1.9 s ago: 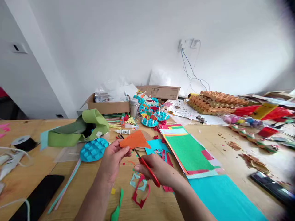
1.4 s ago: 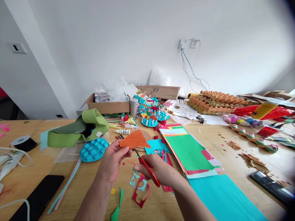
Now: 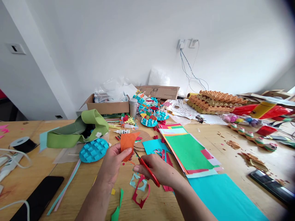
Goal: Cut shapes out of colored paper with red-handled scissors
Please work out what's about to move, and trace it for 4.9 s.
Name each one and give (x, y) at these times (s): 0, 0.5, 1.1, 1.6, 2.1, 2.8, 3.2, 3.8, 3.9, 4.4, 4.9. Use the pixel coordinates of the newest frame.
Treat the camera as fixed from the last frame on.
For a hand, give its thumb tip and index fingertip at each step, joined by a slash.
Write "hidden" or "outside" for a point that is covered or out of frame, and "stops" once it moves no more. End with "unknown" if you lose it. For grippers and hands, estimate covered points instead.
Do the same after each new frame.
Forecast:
orange paper piece: (128, 144) (134, 146) (135, 147) (128, 144) (128, 143) (127, 144) (126, 145) stops
red-handled scissors: (147, 167) (154, 152) (154, 151) (143, 163) stops
left hand: (135, 148)/(133, 147) (141, 151)/(140, 147) (142, 151)/(141, 146) (135, 147)/(134, 145) (135, 146)/(134, 144) (135, 147)/(134, 145) (134, 148)/(131, 150) stops
right hand: (131, 171)/(146, 175) (140, 151)/(143, 150) (141, 153)/(144, 150) (130, 166)/(140, 167) (131, 168)/(140, 168) (130, 169)/(142, 169) (131, 167)/(143, 174) (132, 165)/(143, 175) (132, 164)/(144, 175) stops

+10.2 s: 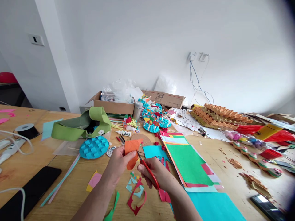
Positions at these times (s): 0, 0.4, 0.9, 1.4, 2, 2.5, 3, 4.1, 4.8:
orange paper piece: (132, 149) (133, 151) (133, 152) (133, 152) (133, 153) (133, 154) (133, 156) stops
left hand: (138, 152)/(136, 154) (137, 150)/(137, 148) (137, 152)/(138, 150) (136, 151)/(137, 150) (137, 152)/(138, 151) (137, 150)/(137, 149) (137, 152)/(138, 152) (137, 151)/(139, 151) (137, 151)/(138, 149)

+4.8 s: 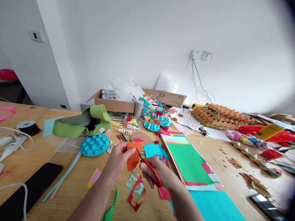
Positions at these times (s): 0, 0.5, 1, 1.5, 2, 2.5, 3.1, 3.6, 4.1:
orange paper piece: (134, 155) (134, 157) (135, 158) (135, 158) (135, 158) (135, 157) (137, 154) (140, 152) (140, 152)
red-handled scissors: (148, 166) (149, 167) (149, 167) (149, 167) (149, 167) (150, 168) (151, 168) (152, 172) (153, 172)
right hand: (136, 166)/(145, 177) (138, 166)/(145, 179) (138, 167)/(145, 179) (139, 165)/(146, 179) (139, 166)/(145, 180) (142, 165)/(144, 181) (141, 171)/(139, 176) (136, 180)/(138, 173) (135, 176)/(141, 174)

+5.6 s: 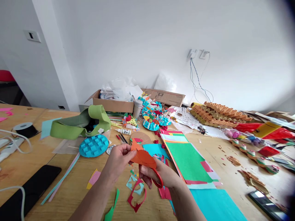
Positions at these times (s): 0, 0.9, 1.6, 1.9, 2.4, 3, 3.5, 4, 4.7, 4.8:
right hand: (140, 171)/(141, 180) (139, 171)/(142, 178) (138, 170)/(144, 177) (139, 172)/(143, 177) (138, 172)/(143, 176) (135, 177)/(143, 176) (135, 176)/(141, 174) stops

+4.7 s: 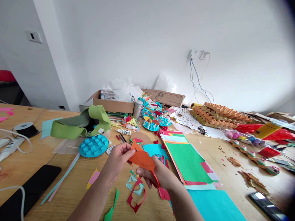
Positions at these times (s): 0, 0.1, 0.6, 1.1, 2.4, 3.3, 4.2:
right hand: (133, 174)/(138, 173) (133, 174)/(139, 173) (133, 173)/(140, 175) (134, 183)/(143, 174) (133, 180)/(141, 172) (132, 178)/(137, 171) (132, 177)/(136, 170)

